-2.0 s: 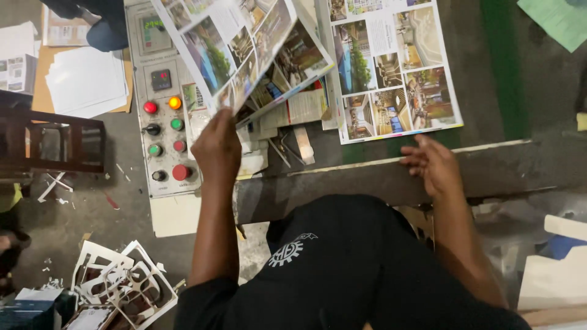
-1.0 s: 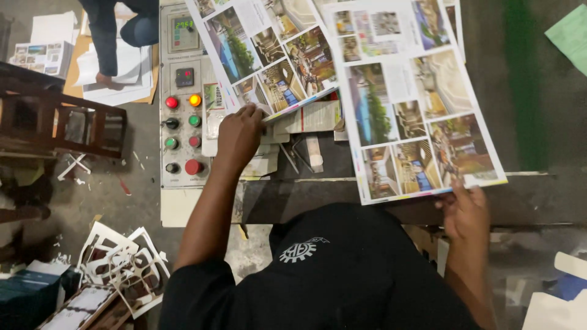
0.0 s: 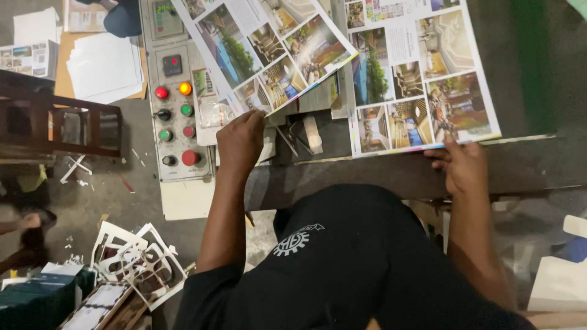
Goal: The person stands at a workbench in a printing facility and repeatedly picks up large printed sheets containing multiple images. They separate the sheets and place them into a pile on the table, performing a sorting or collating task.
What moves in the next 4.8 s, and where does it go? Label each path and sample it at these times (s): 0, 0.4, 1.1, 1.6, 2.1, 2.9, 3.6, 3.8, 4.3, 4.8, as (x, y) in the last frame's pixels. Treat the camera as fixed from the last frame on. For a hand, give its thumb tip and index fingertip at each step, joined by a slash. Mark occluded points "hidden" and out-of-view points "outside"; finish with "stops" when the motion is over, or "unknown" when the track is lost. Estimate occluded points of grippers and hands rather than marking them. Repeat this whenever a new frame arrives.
printed photo sheet: (415, 60) outside outside outside hidden hidden hidden hidden hidden hidden
printed photo sheet: (261, 32) outside (290, 37) (389, 59) (430, 66) outside hidden hidden hidden hidden
printed photo sheet: hidden hidden outside (242, 7) (264, 14) (241, 5) (368, 27) (382, 52) (415, 51) (419, 5)
printed photo sheet: hidden hidden hidden hidden hidden hidden (259, 32) (259, 32) (259, 32) (257, 9)
left hand: (261, 120)/(262, 115) (257, 124)/(260, 112) (297, 133)/(292, 112) (259, 102)/(245, 89) (251, 84)/(248, 91) (233, 90)/(231, 96) (167, 117)/(164, 113) (162, 119)/(146, 124) (168, 136)/(157, 136) (278, 108)/(258, 85)
right hand: (449, 135)/(446, 137) (438, 112)/(425, 119) (389, 93)/(382, 93) (459, 137)/(460, 127) (473, 153)/(475, 149) (426, 115)/(420, 107) (438, 101)/(438, 99) (457, 129)/(455, 117) (470, 133)/(473, 124) (449, 83)/(450, 81)

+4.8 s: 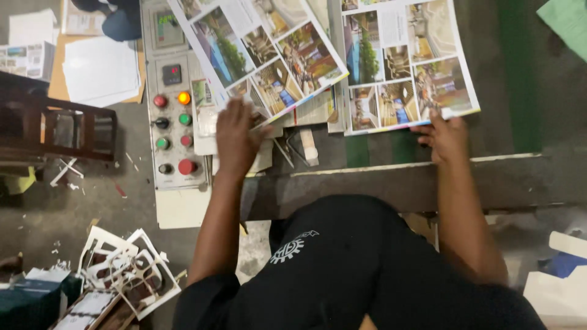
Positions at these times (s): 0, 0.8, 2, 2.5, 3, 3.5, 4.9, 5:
printed photo sheet: (404, 41) outside hidden hidden hidden hidden hidden hidden
printed photo sheet: (252, 37) (242, 28) (422, 42) outside outside hidden hidden hidden
printed photo sheet: hidden hidden (251, 29) (260, 23) (357, 59) (421, 87) outside outside
printed photo sheet: hidden hidden hidden hidden (235, 27) (260, 28) (387, 67) (410, 72)
left hand: (270, 129)/(250, 107) (234, 102)/(235, 93) (257, 120)/(258, 113) (271, 130)/(274, 117) (318, 147)/(315, 122) (265, 118)/(266, 101) (295, 119)/(294, 106) (289, 118)/(272, 93)
right hand: (432, 111)/(433, 109) (373, 128)/(367, 120) (436, 118)/(432, 121) (409, 100)/(404, 99) (426, 128)/(424, 130) (468, 164)/(468, 158) (433, 133)/(435, 124) (451, 140)/(453, 132)

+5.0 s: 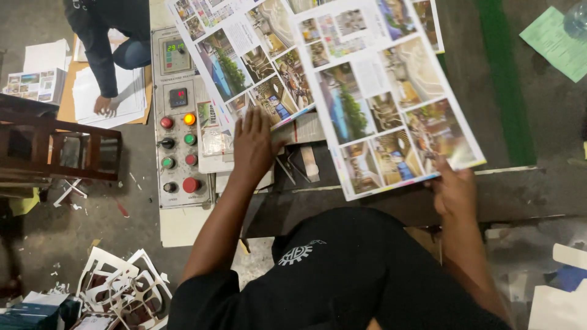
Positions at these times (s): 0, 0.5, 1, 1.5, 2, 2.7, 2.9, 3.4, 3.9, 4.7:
printed photo sheet: (383, 93) (421, 115) (397, 77) (411, 30) (411, 30) hidden hidden hidden hidden hidden
printed photo sheet: (249, 50) (262, 53) (255, 53) (294, 67) (384, 95) (410, 108) (404, 91) (395, 41) (395, 41) hidden
printed photo sheet: hidden hidden hidden (213, 66) (213, 66) (260, 57) (263, 61) (249, 51) (333, 87) (408, 108)
printed photo sheet: hidden hidden hidden hidden hidden hidden hidden hidden (230, 63) (255, 59)
left hand: (283, 137)/(267, 115) (258, 127)/(260, 120) (264, 134)/(263, 131) (305, 164)/(310, 145) (285, 129)/(277, 117) (272, 133)/(270, 135) (280, 140)/(272, 139) (261, 128)/(262, 116) (329, 164)/(327, 150) (263, 132)/(261, 132)
right hand: (438, 156)/(440, 149) (468, 186)/(469, 180) (435, 133)/(434, 133) (388, 154)/(384, 145) (439, 162)/(440, 154) (447, 180)/(448, 175) (440, 157)/(441, 153) (420, 156)/(417, 148) (401, 148)/(398, 146) (447, 184)/(447, 180)

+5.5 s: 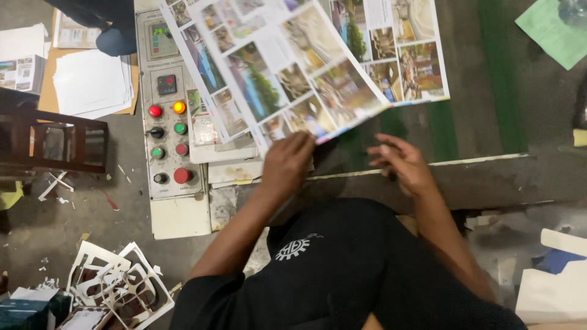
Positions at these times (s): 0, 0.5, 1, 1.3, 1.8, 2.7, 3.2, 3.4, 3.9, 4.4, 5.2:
printed photo sheet: (284, 60) (367, 75) (410, 102) (407, 94) outside outside outside outside hidden hidden hidden
printed photo sheet: (202, 60) (202, 60) (248, 41) (252, 45) (234, 38) (272, 47) (383, 73) (410, 75) (390, 54) outside outside
printed photo sheet: hidden hidden hidden hidden hidden (193, 51) (193, 51) (230, 48) (238, 58) (248, 55) (403, 87)
left hand: (308, 154)/(312, 136) (273, 127)/(265, 109) (250, 114)/(251, 111) (262, 127)/(260, 121) (234, 119)/(235, 106) (296, 141)/(294, 130) (292, 137)/(281, 117) (268, 130)/(260, 110) (266, 127)/(264, 126) (282, 130)/(282, 120) (268, 122)/(262, 109)
right hand: (386, 147)/(382, 136) (429, 152)/(426, 146) (458, 182)/(455, 177) (450, 175)/(446, 172) (436, 145)/(434, 140) (367, 113)/(369, 100) (426, 143)/(428, 135) (445, 149)/(452, 141) (416, 118)/(413, 116) (373, 135)/(369, 126) (450, 161)/(449, 159)

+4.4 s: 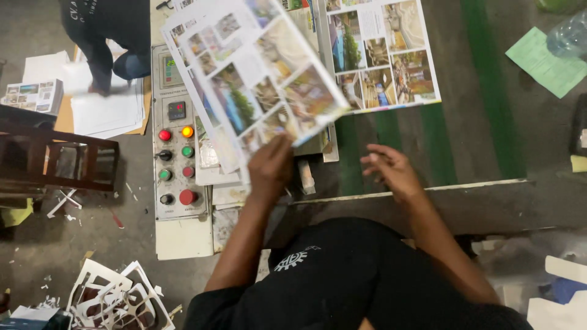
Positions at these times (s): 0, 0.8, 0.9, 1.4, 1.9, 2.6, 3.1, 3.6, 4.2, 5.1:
printed photo sheet: (260, 81) (402, 111) (406, 120) (393, 90) (385, 50) hidden hidden hidden hidden hidden
printed photo sheet: hidden (245, 72) (246, 74) (250, 74) (256, 78) (408, 107) (401, 119) (395, 91) (379, 35) hidden
printed photo sheet: hidden hidden hidden hidden hidden (254, 84) (252, 81) (251, 71) (240, 70) (336, 89)
left hand: (288, 149)/(289, 139) (275, 141)/(270, 129) (270, 137)/(269, 130) (278, 145)/(275, 138) (278, 145)/(278, 135) (321, 119)/(313, 110) (339, 97)/(316, 79) (323, 88)/(309, 95) (273, 139)/(268, 132) (335, 146)/(332, 131)
right hand: (376, 156)/(372, 147) (451, 182)/(451, 179) (455, 189)/(456, 181) (430, 148)/(429, 145) (401, 159)/(398, 152) (457, 177)/(459, 169) (450, 180)/(451, 173) (438, 142)/(440, 137) (421, 87)/(417, 89) (392, 135)/(391, 128)

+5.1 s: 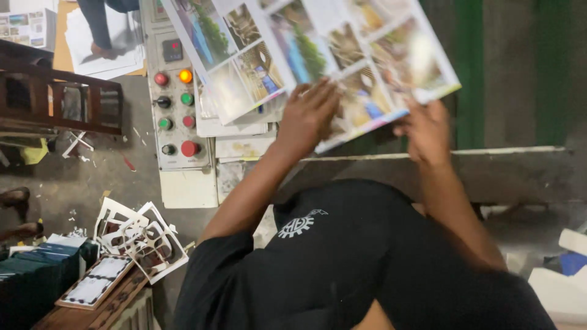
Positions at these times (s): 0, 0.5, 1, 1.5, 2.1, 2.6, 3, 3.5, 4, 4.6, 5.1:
printed photo sheet: (344, 41) (440, 56) outside outside hidden hidden hidden hidden hidden hidden hidden
printed photo sheet: (229, 27) (247, 24) (242, 26) (304, 18) (446, 51) (436, 16) outside outside hidden hidden hidden
printed photo sheet: hidden hidden hidden (207, 30) (245, 13) (245, 22) (232, 9) (333, 36) (438, 70) (430, 21) outside
printed photo sheet: hidden hidden hidden hidden hidden hidden hidden (217, 22) (243, 14) (241, 19) (301, 45)
left hand: (340, 112)/(337, 95) (278, 91)/(280, 80) (278, 108)/(280, 96) (338, 126)/(342, 106) (298, 96)/(287, 72) (297, 102)/(291, 98) (274, 80)/(273, 69) (343, 120)/(348, 103) (278, 90)/(281, 78) (284, 93)/(285, 86) (356, 130)/(356, 115)
right hand: (409, 98)/(409, 90) (482, 136)/(484, 132) (456, 53)/(450, 54) (383, 116)/(378, 99) (474, 147)/(477, 139) (467, 96)/(469, 91) (445, 106)/(443, 100) (409, 105)/(403, 100) (495, 157)/(492, 152) (474, 97)/(468, 97) (387, 121)/(382, 107)

